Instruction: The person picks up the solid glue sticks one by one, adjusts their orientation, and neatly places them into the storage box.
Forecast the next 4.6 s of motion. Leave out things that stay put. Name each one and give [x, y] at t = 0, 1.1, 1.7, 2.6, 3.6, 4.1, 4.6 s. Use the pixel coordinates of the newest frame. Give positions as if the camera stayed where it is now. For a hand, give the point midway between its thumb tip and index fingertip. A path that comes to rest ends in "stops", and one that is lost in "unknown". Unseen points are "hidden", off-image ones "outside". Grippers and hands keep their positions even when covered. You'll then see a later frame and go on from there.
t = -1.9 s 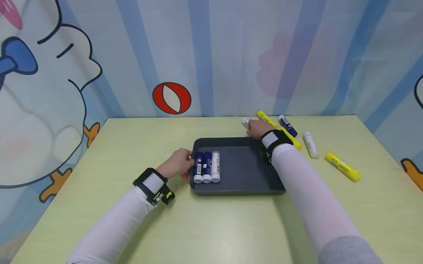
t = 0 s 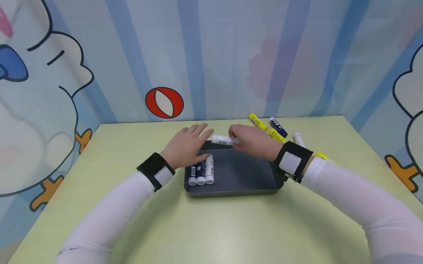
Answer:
white glue stick: [225, 140] [219, 143] [221, 141] [223, 158] [219, 169] stops
left hand: [210, 142] [214, 151] [219, 152] [187, 155] [191, 165] stops
right hand: [230, 142] [225, 130] [225, 131] [220, 144] [214, 156] [214, 159] [218, 155]

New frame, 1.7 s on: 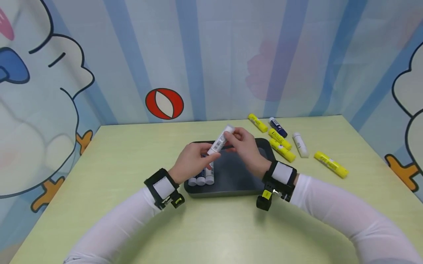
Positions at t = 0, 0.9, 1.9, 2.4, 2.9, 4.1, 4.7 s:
white glue stick: [221, 141] [223, 159] [219, 170] stops
left hand: [218, 152] [187, 155] [191, 165] stops
right hand: [224, 131] [220, 144] [214, 156] [214, 159] [218, 155] [300, 142] [317, 157]

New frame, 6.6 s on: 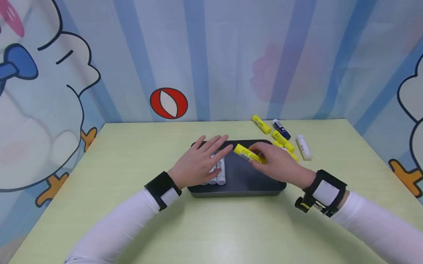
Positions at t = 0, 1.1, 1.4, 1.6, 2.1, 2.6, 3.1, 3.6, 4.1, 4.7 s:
yellow glue stick: [250, 155] [235, 162] [227, 148] [228, 145] [231, 145] [233, 147] [236, 157] [231, 168] stops
left hand: [223, 157] [221, 162] [218, 155] [220, 154] [223, 155] [214, 154] [192, 155] [195, 163] stops
right hand: [246, 155] [233, 155] [240, 137] [237, 136] [235, 137] [235, 137] [232, 146] [226, 155] [224, 156] [227, 151]

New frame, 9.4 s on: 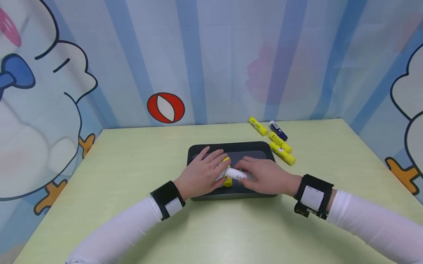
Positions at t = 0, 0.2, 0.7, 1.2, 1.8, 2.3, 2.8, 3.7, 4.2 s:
white glue stick: [236, 175] [236, 176] [234, 175] [229, 158] [231, 160] [231, 161] [231, 160] [253, 157] [260, 157]
left hand: [226, 168] [225, 170] [223, 173] [220, 164] [222, 166] [222, 167] [222, 167] [192, 156] [192, 162]
right hand: [235, 173] [234, 174] [234, 172] [237, 150] [236, 153] [236, 153] [236, 153] [251, 142] [251, 145]

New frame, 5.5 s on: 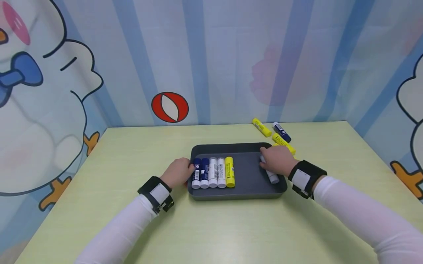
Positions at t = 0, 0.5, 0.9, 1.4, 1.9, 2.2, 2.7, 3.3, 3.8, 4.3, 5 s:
yellow glue stick: hidden hidden hidden hidden [285, 154] [285, 154] [284, 155] [276, 142] [260, 150] [248, 158] [236, 168]
left hand: [194, 166] [194, 166] [194, 166] [194, 166] [194, 166] [194, 166] [194, 166] [194, 164] [196, 148] [215, 152] [226, 162]
right hand: [259, 159] [261, 160] [264, 148] [279, 135] [280, 152] [280, 155] [280, 156] [276, 148] [259, 153] [249, 161] [240, 168]

